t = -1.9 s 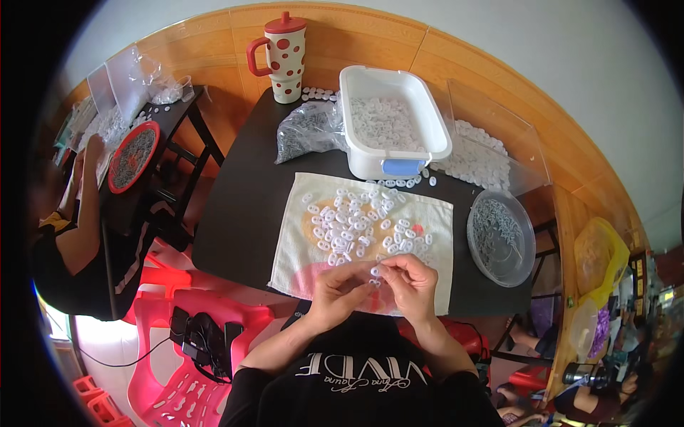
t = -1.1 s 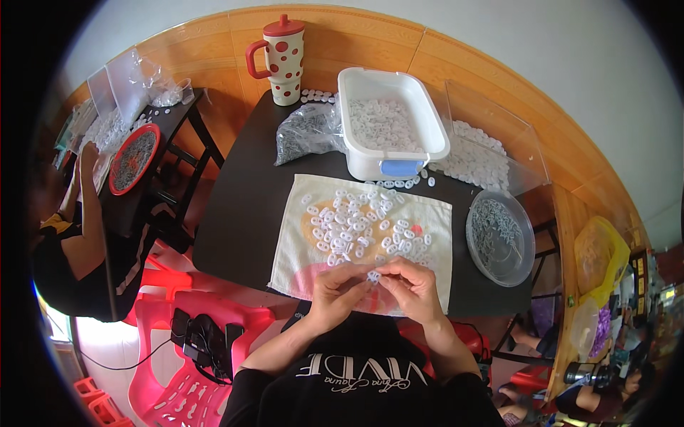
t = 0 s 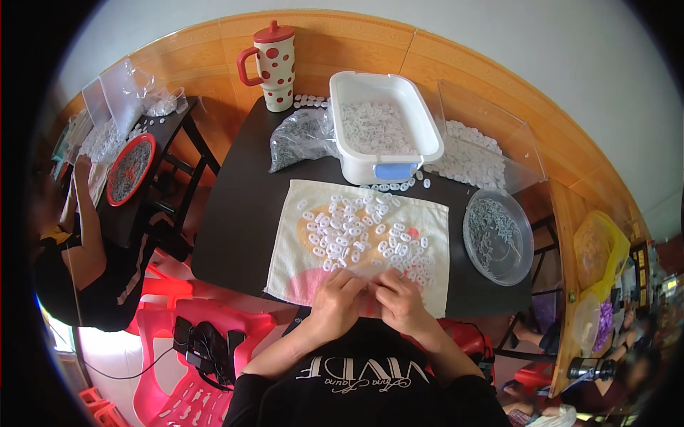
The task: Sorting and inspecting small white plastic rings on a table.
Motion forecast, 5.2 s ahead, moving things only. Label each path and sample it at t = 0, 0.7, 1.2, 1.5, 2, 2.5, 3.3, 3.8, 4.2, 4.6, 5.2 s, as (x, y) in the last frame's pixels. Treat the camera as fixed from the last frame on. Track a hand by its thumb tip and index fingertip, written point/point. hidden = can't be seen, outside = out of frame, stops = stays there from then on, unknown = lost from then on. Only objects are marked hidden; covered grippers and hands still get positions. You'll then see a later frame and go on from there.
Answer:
left hand: (357, 289)/(363, 280) (351, 301)/(361, 295) (355, 294)/(362, 281) (357, 288)/(362, 278) (336, 289)/(340, 283) (343, 273)/(349, 257) (343, 259)/(346, 257) (338, 253)/(338, 255) (340, 254)/(341, 254) (343, 265)/(352, 257) (361, 274)/(364, 266)
right hand: (376, 292)/(372, 289) (377, 310)/(372, 301) (389, 290)/(386, 290) (522, 145)/(526, 136) unknown

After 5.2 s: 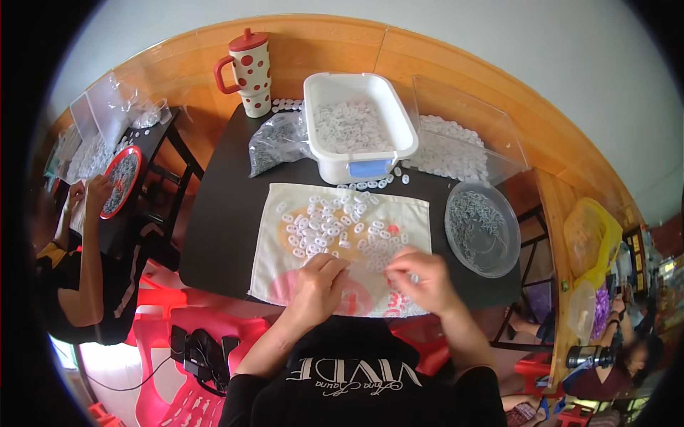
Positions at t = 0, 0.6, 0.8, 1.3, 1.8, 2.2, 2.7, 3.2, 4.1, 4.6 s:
left hand: (343, 272)/(346, 264) (329, 272)/(335, 261) (334, 278)/(344, 267) (357, 283)/(363, 271) (356, 278)/(359, 273) (355, 290)/(366, 271) (360, 283)/(366, 270) (357, 305)/(359, 299) (349, 271)/(355, 257) (357, 277)/(360, 275)
right hand: (395, 271)/(391, 271) (364, 279)/(359, 275) (368, 276)/(362, 271) (370, 276)/(368, 268) (371, 277)/(373, 265) (370, 278)/(374, 257) (379, 276)/(386, 261) (365, 300)/(367, 297) (375, 293)/(371, 287) (382, 274)/(381, 274)

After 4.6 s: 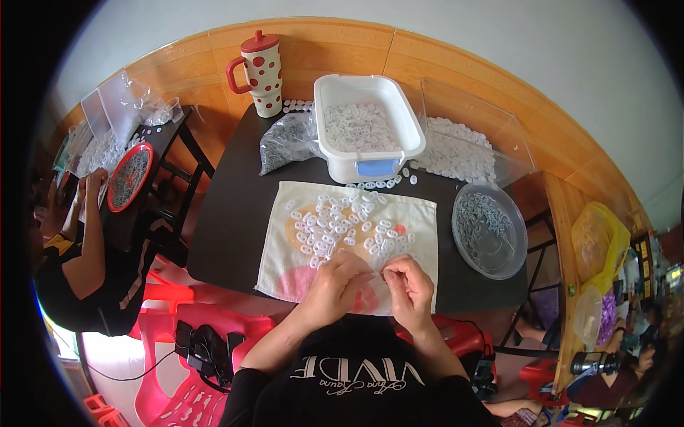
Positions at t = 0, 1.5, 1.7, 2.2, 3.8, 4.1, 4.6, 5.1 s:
left hand: (363, 274)/(366, 273) (361, 281)/(363, 273) (360, 279)/(362, 274) (351, 274)/(355, 266) (351, 284)/(356, 275) stops
right hand: (388, 272)/(387, 273) (371, 278)/(374, 277) (370, 278)/(372, 277) (391, 271)/(388, 265) (371, 274)/(367, 265) (368, 278)/(363, 269) (375, 282)/(367, 277) (376, 287)/(365, 278)

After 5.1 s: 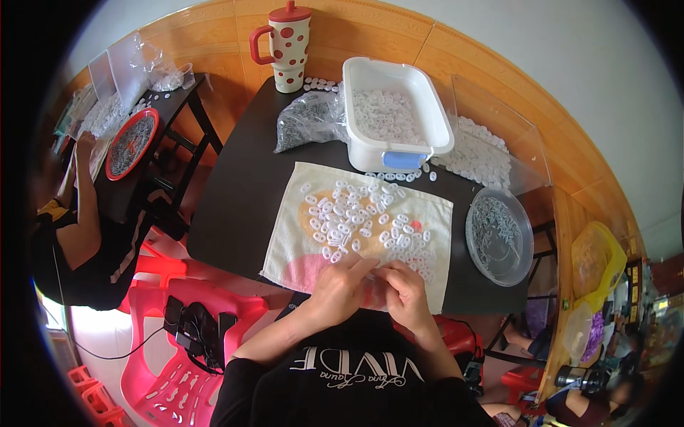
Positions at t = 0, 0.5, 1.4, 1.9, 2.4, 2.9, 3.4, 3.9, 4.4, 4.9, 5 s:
white oval plastic base piece: hidden hidden hidden hidden hidden hidden (359, 277) (362, 275) (379, 273) stops
left hand: (361, 280)/(375, 262) (357, 283)/(368, 272) (353, 288)/(362, 282) (362, 285)/(369, 276) (364, 286)/(370, 277) (367, 276)/(371, 266) (356, 278)/(359, 270) (356, 278)/(362, 272) (369, 275)/(377, 266) (372, 278)/(381, 257) (372, 278)/(381, 257)
right hand: (386, 281)/(376, 272) (381, 286)/(374, 277) (377, 298)/(369, 282) (511, 143)/(510, 144) (392, 211)/(384, 204) (391, 253)/(388, 250) (482, 247)/(483, 242) (493, 257)/(490, 253) (468, 263)/(468, 259) (387, 270)/(384, 268) (387, 270)/(386, 268)

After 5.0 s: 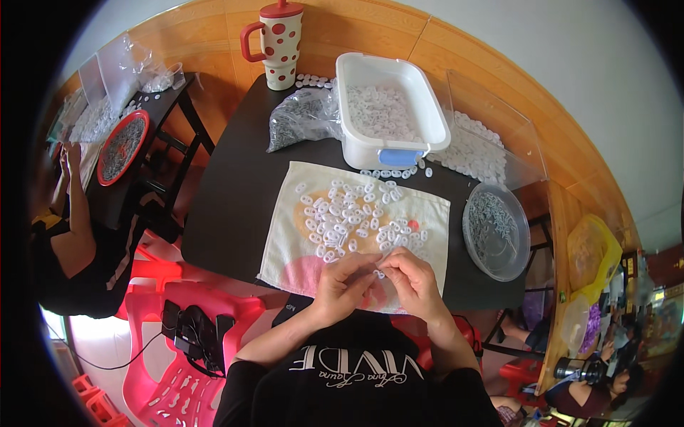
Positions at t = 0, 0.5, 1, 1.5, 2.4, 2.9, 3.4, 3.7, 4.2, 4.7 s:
left hand: (370, 277)/(379, 256) (374, 279)/(380, 257) (325, 321)/(327, 314) (335, 302)/(331, 294) (373, 275)/(381, 269) (371, 274)/(380, 262) (371, 276)/(380, 257) (372, 277)/(380, 260) stops
right hand: (385, 269)/(384, 266) (389, 263)/(390, 266) (411, 259)/(408, 264) (408, 262)/(406, 264) (391, 267)/(389, 268) (390, 265)/(389, 267) (390, 267)/(390, 268) (391, 267)/(392, 269) (383, 270)/(388, 272) (432, 256)/(429, 252)

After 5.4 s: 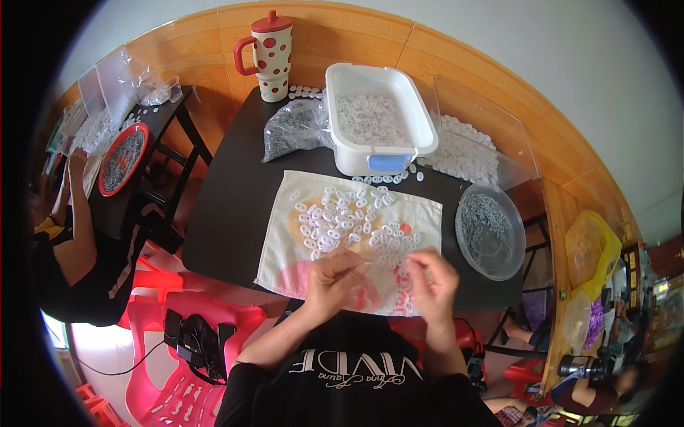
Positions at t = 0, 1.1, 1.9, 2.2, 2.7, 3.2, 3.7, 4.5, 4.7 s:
left hand: (363, 269)/(369, 261) (360, 272)/(367, 259) (365, 278)/(373, 264) (365, 279)/(372, 262) (365, 276)/(370, 258) (365, 281)/(373, 264) (354, 287)/(369, 263) stops
right hand: (407, 264)/(406, 260) (397, 277)/(392, 270) (389, 261)/(383, 254) (385, 263)/(380, 258) (378, 266)/(376, 262) (379, 277)/(374, 272) (372, 292)/(365, 278) (370, 299)/(369, 292) (368, 301)/(368, 295)

